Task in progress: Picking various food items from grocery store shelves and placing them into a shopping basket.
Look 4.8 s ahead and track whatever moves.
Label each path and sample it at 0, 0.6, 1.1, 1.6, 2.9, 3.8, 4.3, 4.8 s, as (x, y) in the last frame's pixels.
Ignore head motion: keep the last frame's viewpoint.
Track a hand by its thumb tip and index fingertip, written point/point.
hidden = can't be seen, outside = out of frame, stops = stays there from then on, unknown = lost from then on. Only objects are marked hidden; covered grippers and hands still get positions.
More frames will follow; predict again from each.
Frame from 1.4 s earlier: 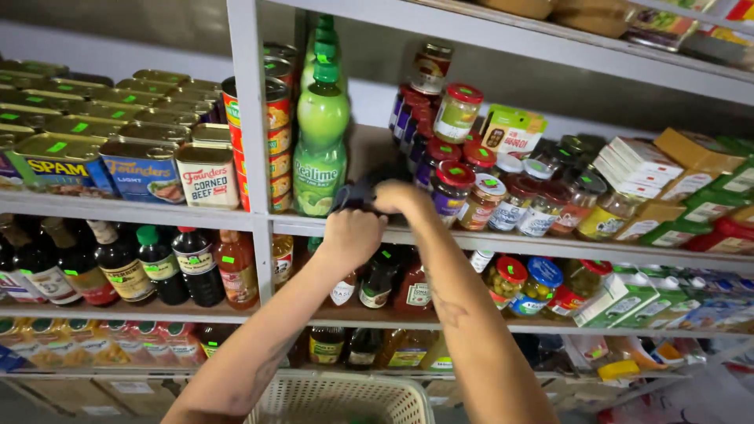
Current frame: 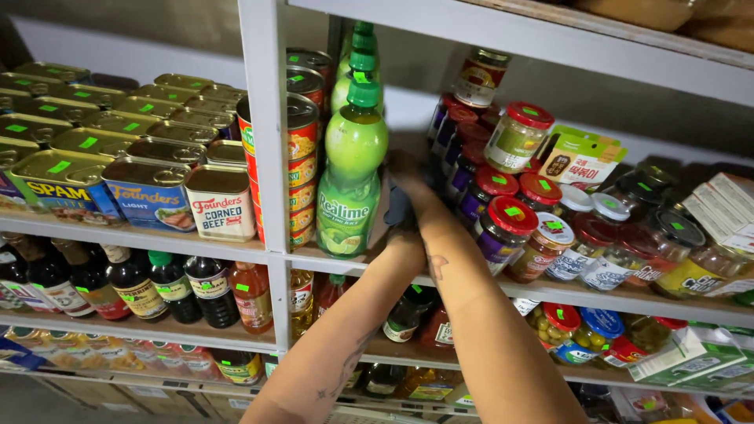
dark blue-gray cleaning cloth: (402, 206) (400, 208) (401, 209) (393, 217) (404, 194) (408, 200) (423, 251) (388, 271)
right hand: (387, 164)/(387, 163) (384, 163)/(385, 168) (385, 165)/(385, 168) (392, 168)/(395, 165) (383, 188)/(393, 186) (378, 183)/(379, 168) (413, 219)/(400, 195) (362, 243)/(387, 196)

